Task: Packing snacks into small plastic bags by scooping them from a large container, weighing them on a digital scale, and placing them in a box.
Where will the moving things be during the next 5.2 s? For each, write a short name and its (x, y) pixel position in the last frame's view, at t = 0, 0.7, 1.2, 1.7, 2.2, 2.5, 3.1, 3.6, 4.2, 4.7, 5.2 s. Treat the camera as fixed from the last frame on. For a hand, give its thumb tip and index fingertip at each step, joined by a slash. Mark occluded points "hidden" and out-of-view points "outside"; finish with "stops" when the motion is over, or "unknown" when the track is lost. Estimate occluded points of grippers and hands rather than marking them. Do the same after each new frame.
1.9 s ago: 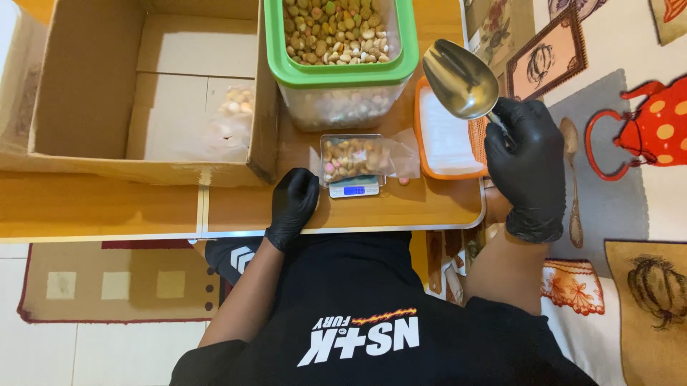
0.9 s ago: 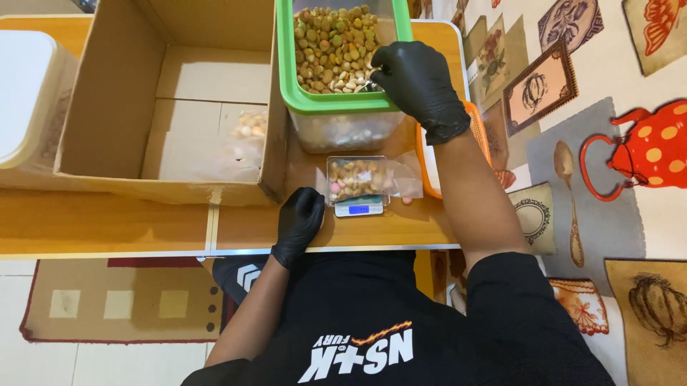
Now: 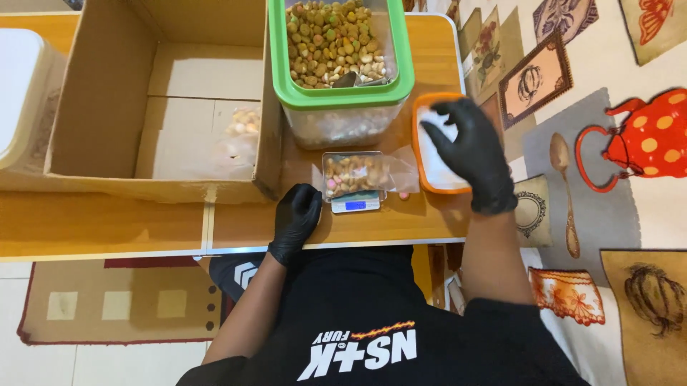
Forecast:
small plastic bag of snacks: (362, 174) (360, 170) (367, 181) (365, 207) (355, 193) (352, 188) (357, 208) (363, 216) (354, 209) (351, 194) (372, 174)
left hand: (318, 193)/(315, 200) (319, 192)/(318, 198) (314, 192)/(315, 194) (382, 250)/(369, 170) (372, 226)/(353, 173) (364, 212)/(365, 179) (371, 226)/(361, 177) (367, 243)/(359, 195) (372, 240)/(361, 197) (376, 228)/(360, 184) (348, 176)/(339, 157)
right hand: (420, 123)/(428, 110) (392, 164)/(394, 162) (383, 171)/(380, 173) (384, 199)/(384, 185) (384, 189)/(396, 153) (388, 184)/(400, 146) (361, 211)/(362, 203) (394, 246)/(388, 213) (393, 205)/(392, 190) (378, 189)/(384, 179) (405, 161)/(411, 157)

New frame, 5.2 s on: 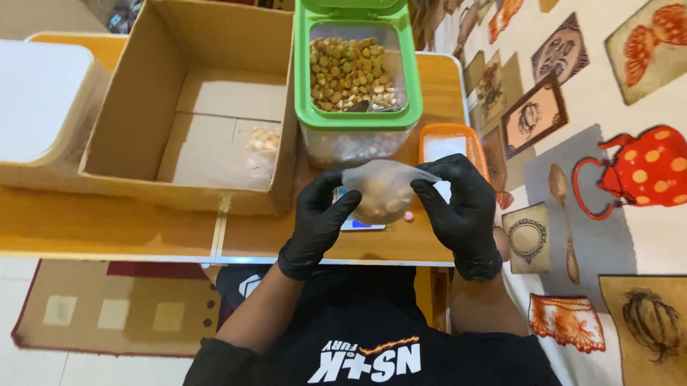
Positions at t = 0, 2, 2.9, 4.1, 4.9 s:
small plastic bag of snacks: (382, 190) (388, 160) (368, 143) (251, 124) (261, 125)
left hand: (360, 191)/(353, 173) (213, 158)/(242, 141) (234, 118)/(239, 118) (203, 80)/(222, 93) (276, 103)/(278, 110)
right hand: (414, 177)/(420, 174) (396, 169)/(399, 142) (382, 122)/(381, 110) (266, 124)/(272, 120) (249, 196)/(235, 189)

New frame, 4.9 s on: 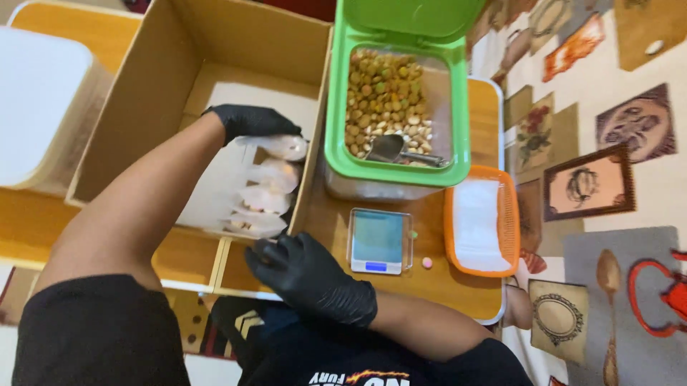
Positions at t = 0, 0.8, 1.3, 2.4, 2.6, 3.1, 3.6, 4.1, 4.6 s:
empty clear plastic bag: hidden hidden hidden (492, 233) (404, 276) (383, 302) (392, 320) (410, 330) (414, 326)
left hand: (300, 131)/(299, 134) (299, 126)/(295, 134) (278, 112)/(281, 105) (419, 303)/(438, 303) (403, 276)/(410, 282) (396, 276)/(403, 272) (410, 313)/(427, 306) (412, 318)/(426, 310) (416, 320)/(418, 311)
right hand: (263, 260)/(248, 252) (263, 265)/(249, 251) (379, 275)/(370, 255) (487, 274)/(486, 270) (412, 344)/(413, 341) (371, 372)/(371, 367) (438, 297)/(446, 280) (440, 311)/(442, 315) (441, 313)/(440, 311)

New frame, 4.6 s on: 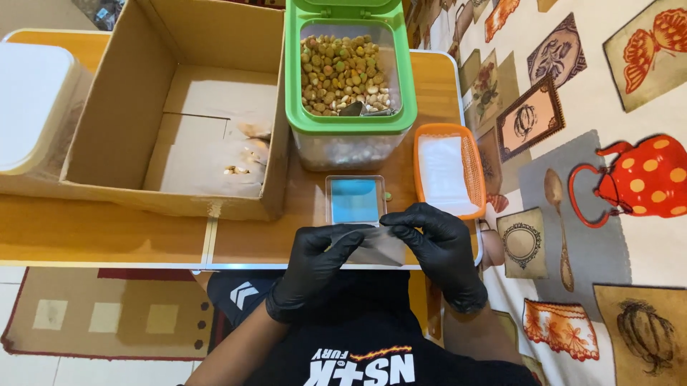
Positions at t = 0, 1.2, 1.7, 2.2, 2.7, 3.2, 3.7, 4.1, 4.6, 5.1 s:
empty clear plastic bag: (372, 244) (359, 238) (354, 235) (353, 238) (355, 237) (357, 241) (355, 240) (354, 236) (357, 243) (361, 240)
left hand: (367, 230)/(370, 225) (374, 233)/(367, 220) (369, 229)/(363, 219) (371, 233)/(366, 221) (369, 238)/(366, 223) (370, 244)/(371, 225) (371, 241)/(371, 222) (363, 237)/(363, 221) (367, 233)/(364, 222) (369, 234)/(365, 220)
right hand: (390, 223)/(388, 221) (382, 237)/(376, 224) (375, 235)/(374, 226) (371, 239)/(367, 231) (368, 244)/(367, 238) (368, 247)/(372, 246) (366, 249)/(366, 243) (368, 243)/(370, 237) (372, 240)/(370, 234) (374, 243)/(363, 231)

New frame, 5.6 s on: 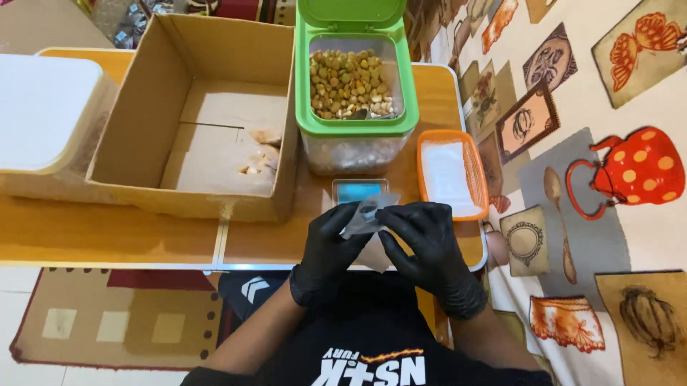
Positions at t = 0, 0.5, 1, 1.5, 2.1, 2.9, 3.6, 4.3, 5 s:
metal scoop: (364, 115) (364, 115) (364, 115) (364, 115) (364, 115) (364, 115) (364, 115) (352, 111) (350, 106)
empty clear plastic bag: (369, 222) (368, 230) (370, 225) (375, 204) (375, 180) (383, 179) (369, 223) (374, 194) (377, 207)
left hand: (376, 217)/(368, 197) (369, 227)/(378, 206) (353, 221)/(369, 197) (315, 196)/(322, 183) (330, 159)/(319, 150) (295, 165)/(292, 153) (365, 258)/(383, 184) (372, 221)/(372, 171) (375, 228)/(377, 184)
right hand: (381, 228)/(377, 208) (371, 235)/(375, 233) (375, 247)/(385, 249) (417, 244)/(415, 244) (454, 205)/(447, 194) (458, 207)/(456, 194) (402, 262)/(381, 246) (353, 104)/(360, 96) (369, 103)/(372, 95)

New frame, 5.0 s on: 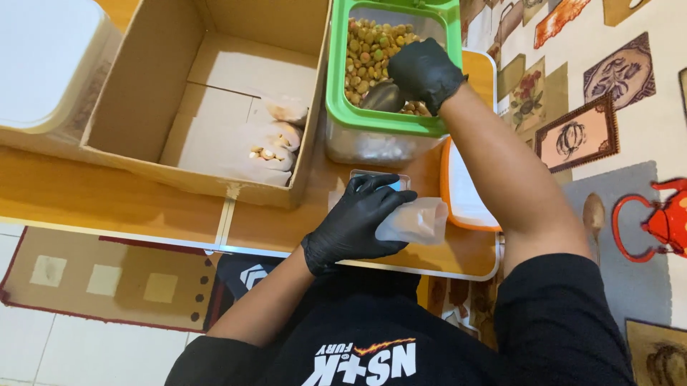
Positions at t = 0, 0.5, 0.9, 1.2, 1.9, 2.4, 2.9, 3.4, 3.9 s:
metal scoop: (384, 94) (378, 98) (378, 100) (373, 105) (367, 102) (368, 98) (367, 100) (365, 82) hidden
empty clear plastic bag: (411, 221) (414, 217) (408, 209) (396, 187) (389, 185) (388, 185) (389, 186) (387, 186) (371, 185)
left hand: (404, 243)/(415, 197) (410, 240)/(414, 195) (405, 233)/(407, 187) (401, 209)/(392, 169) (392, 206)/(385, 166) (392, 205)/(385, 167) (392, 206)/(386, 168) (391, 209)/(382, 169) (386, 208)/(361, 158)
right hand: (406, 93)/(411, 85) (404, 95)/(399, 92) (400, 98)/(394, 97) (365, 107)/(391, 109) (374, 103)/(374, 103) (381, 94)/(381, 105) (384, 97)/(391, 106) (372, 70)/(390, 84) unknown

